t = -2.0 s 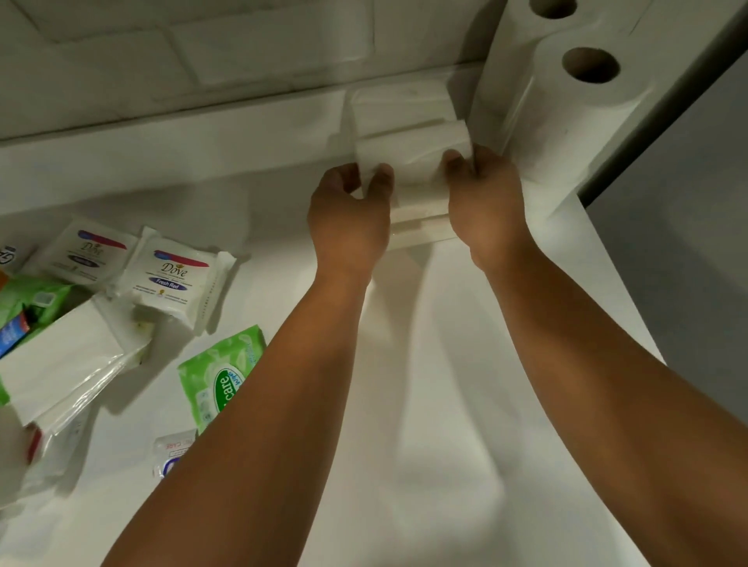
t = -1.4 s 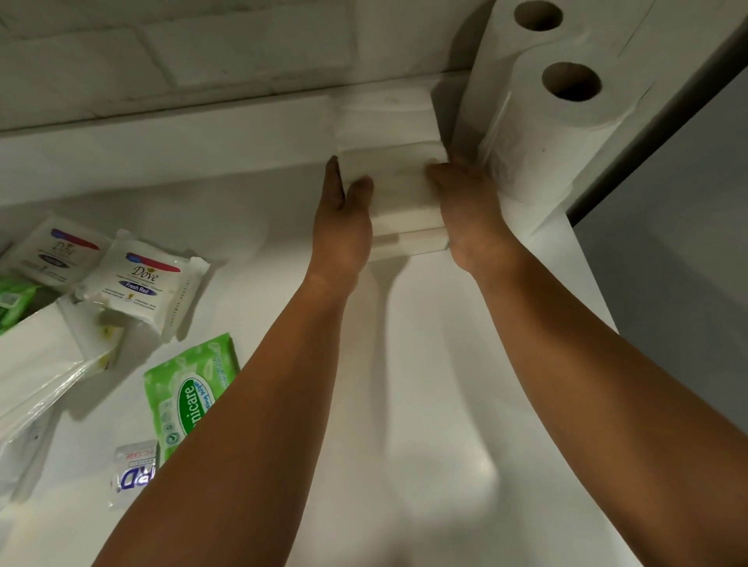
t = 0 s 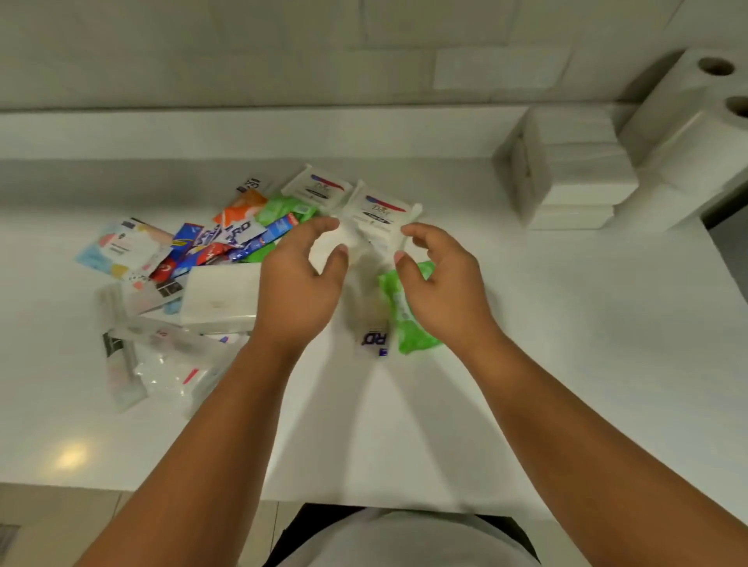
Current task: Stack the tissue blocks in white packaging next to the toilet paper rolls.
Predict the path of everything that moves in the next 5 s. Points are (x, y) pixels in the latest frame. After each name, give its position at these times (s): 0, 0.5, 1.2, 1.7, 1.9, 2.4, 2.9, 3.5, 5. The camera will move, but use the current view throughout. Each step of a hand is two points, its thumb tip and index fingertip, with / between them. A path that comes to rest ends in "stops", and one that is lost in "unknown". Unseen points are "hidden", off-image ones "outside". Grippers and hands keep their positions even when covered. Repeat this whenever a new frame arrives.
white wrapped tissue block: (222, 297) (238, 296) (263, 267) (416, 270) (492, 258) (603, 134) (582, 91) (576, 100) (581, 100)
left hand: (340, 248)/(337, 222) (177, 296)/(158, 266) (196, 269)/(188, 240) (372, 271)/(359, 234) (458, 255)/(448, 219) (583, 129)/(570, 107) (565, 83)/(556, 82) (563, 88)/(549, 116) (368, 223)/(350, 205)
right hand: (399, 255)/(402, 229) (250, 301)/(273, 297) (262, 275)/(297, 267) (432, 273)/(463, 255) (519, 258)/(547, 246) (665, 135)/(656, 130) (630, 97)/(613, 103) (623, 112)/(616, 117) (385, 208)/(415, 192)

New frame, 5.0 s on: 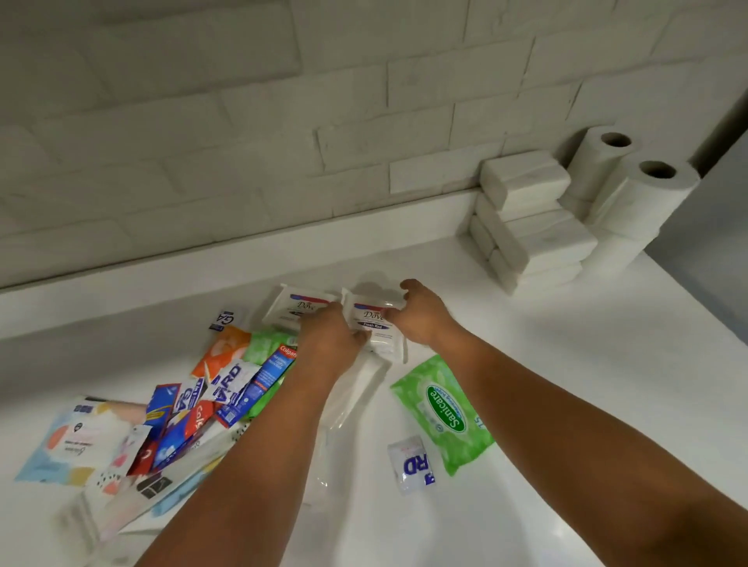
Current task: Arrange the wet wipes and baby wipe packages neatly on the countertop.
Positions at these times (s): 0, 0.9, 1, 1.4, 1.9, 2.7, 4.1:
white Dove wipes pack: (374, 321) (401, 329) (408, 321) (444, 282) (444, 267) (440, 248) (456, 256)
left hand: (369, 331)/(344, 315) (380, 349)/(384, 306) (389, 341)/(388, 290) (439, 292)/(419, 284) (444, 272)/(442, 276) (453, 258)/(440, 261) (330, 325)/(284, 297)
right hand: (382, 312)/(403, 286) (395, 336)/(405, 329) (403, 330)/(416, 320) (457, 280)/(459, 284) (478, 281)/(467, 279) (469, 260)/(461, 239) (325, 302)/(332, 291)

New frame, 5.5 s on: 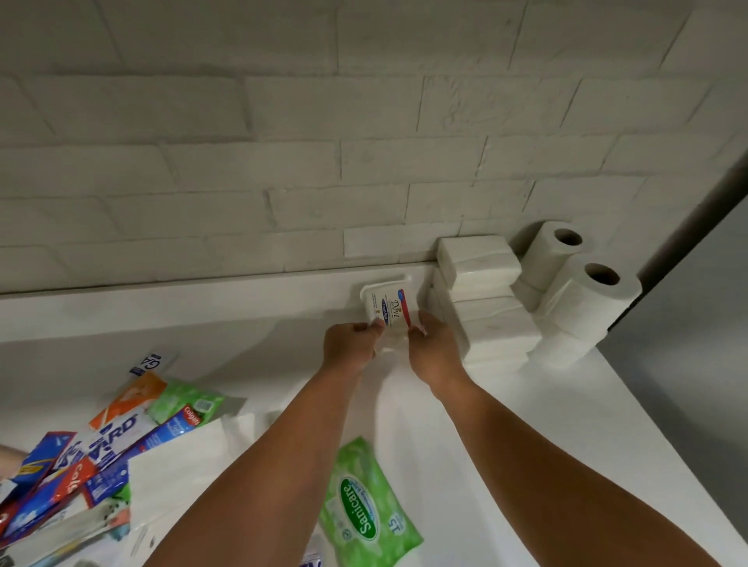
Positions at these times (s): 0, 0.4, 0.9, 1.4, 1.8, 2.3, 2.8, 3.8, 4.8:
white Dove wipes pack: (172, 544) (172, 544) (172, 544) (172, 544) (172, 544) (164, 549) outside (315, 546) (417, 377)
left hand: (380, 319)/(380, 331) (389, 312)/(385, 320) (396, 311)/(379, 321) (324, 360)/(313, 343) (137, 503)/(143, 478) outside/(114, 527) outside outside/(300, 537) (401, 384)/(404, 387)
right hand: (415, 332)/(397, 320) (416, 327)/(411, 305) (409, 321)/(416, 295) (367, 358)/(365, 333) (197, 507)/(197, 477) outside/(194, 546) outside outside/(340, 531) (433, 398)/(428, 371)

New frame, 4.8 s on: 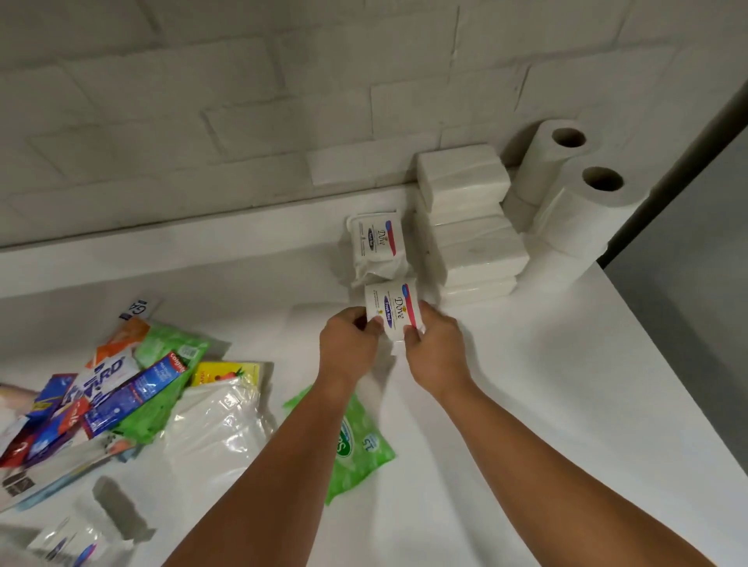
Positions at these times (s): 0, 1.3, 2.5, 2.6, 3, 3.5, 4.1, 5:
white Dove wipes pack: (394, 310) (384, 330) stops
white Dove wipes pack: (72, 542) hidden (74, 532) (80, 518) (142, 471) (339, 370) (388, 297) (388, 291)
left hand: (376, 318)/(381, 320) (128, 427)/(127, 400) (71, 543)/(81, 500) (75, 529)/(83, 489) (125, 482)/(134, 441) (322, 386)/(325, 362) (375, 307)/(375, 304) (375, 300)/(375, 306)
right hand: (410, 329)/(406, 303) (149, 443)/(150, 410) (99, 488)/(101, 484) (77, 504)/(116, 465) (147, 482)/(154, 454) (359, 382)/(362, 359) (410, 315)/(403, 296) (416, 302)/(399, 289)

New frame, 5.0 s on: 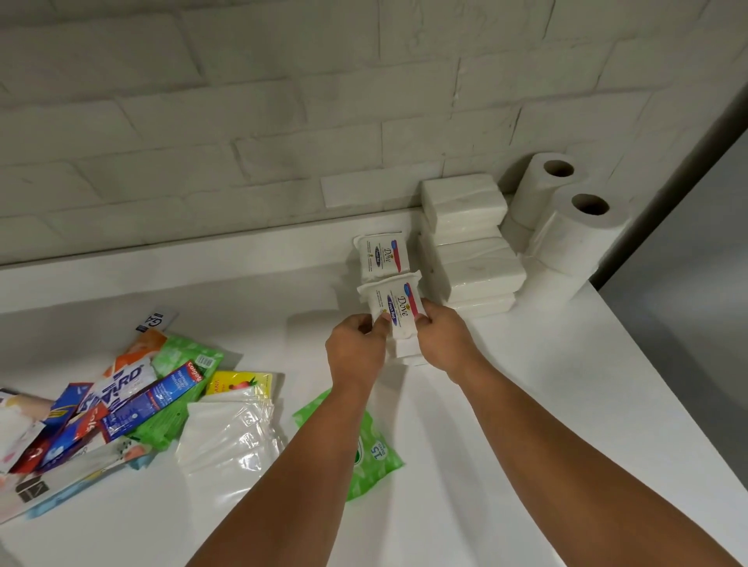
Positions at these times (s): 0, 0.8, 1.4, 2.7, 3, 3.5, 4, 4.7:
pastel patterned wipes pack: (18, 421) (18, 421) (31, 422) outside (53, 340) (272, 304) (312, 293) (312, 287)
left hand: (383, 312)/(383, 319) (125, 369)/(130, 352) outside outside outside (243, 318)/(244, 320) (295, 305)/(296, 311) (297, 297)/(284, 297)
right hand: (421, 315)/(405, 303) (154, 371)/(161, 333) outside outside/(13, 344) (48, 367)/(59, 347) (278, 316)/(273, 309) (315, 314)/(324, 295) (312, 312)/(325, 283)

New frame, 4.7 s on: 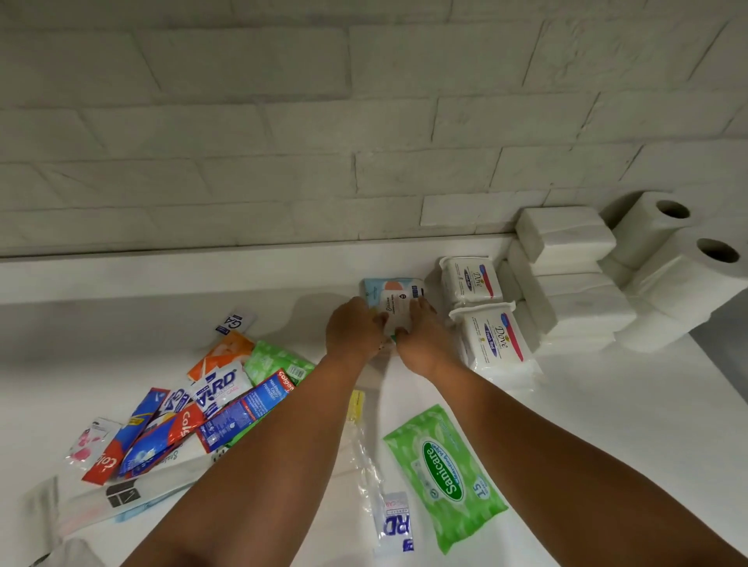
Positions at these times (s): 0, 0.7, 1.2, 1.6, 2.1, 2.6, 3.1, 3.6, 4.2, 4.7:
pastel patterned wipes pack: hidden hidden (234, 422) (234, 422) (219, 448) (226, 446) (228, 445) (280, 412) (386, 315) (396, 306)
green wipes pack: (271, 372) (265, 440) (217, 517) outside outside outside outside outside hidden hidden
blue Colgate toothpaste sachet: (245, 410) (265, 424) (222, 499) (174, 557) outside outside outside outside hidden hidden
orange tissue packet: (222, 354) (265, 363) (237, 404) (210, 436) (215, 439) (208, 453) stops
left hand: (383, 314)/(366, 312) (277, 362)/(264, 354) (235, 436)/(226, 387) (182, 487)/(191, 422) (175, 453)/(178, 421) (200, 443)/(204, 407) (192, 444)/(213, 406) (254, 423)/(259, 396) (364, 335)/(370, 327) (384, 316)/(377, 322)
right hand: (401, 331)/(410, 302) (254, 413)/(281, 376) (204, 491)/(244, 431) (161, 545)/(205, 478) (209, 480)/(239, 448) (220, 458)/(240, 466) (247, 425)/(237, 435) (294, 403)/(313, 375) (391, 329)/(396, 326) (397, 331)/(409, 302)

